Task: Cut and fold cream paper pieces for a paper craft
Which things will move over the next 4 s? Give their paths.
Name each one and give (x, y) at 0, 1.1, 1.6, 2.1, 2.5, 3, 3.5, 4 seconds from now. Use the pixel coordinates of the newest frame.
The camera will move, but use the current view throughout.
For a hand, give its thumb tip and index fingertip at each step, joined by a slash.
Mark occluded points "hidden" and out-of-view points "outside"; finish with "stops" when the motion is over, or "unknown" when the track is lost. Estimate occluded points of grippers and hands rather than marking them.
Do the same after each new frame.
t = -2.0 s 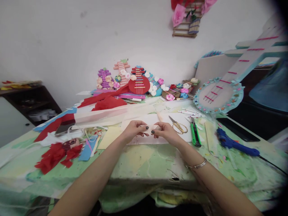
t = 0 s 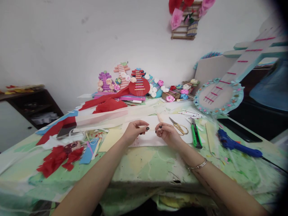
small cream paper strip: (153, 128) (148, 127) (152, 134) (152, 134) (152, 134) (153, 135) stops
left hand: (149, 129)/(148, 126) (148, 122)/(141, 114) (154, 129)/(151, 121) (156, 128)/(152, 122) (155, 129)/(153, 124) (157, 130)/(153, 123) stops
right hand: (160, 129)/(159, 129) (150, 133)/(148, 130) (155, 128)/(156, 128) (156, 127)/(156, 127) stops

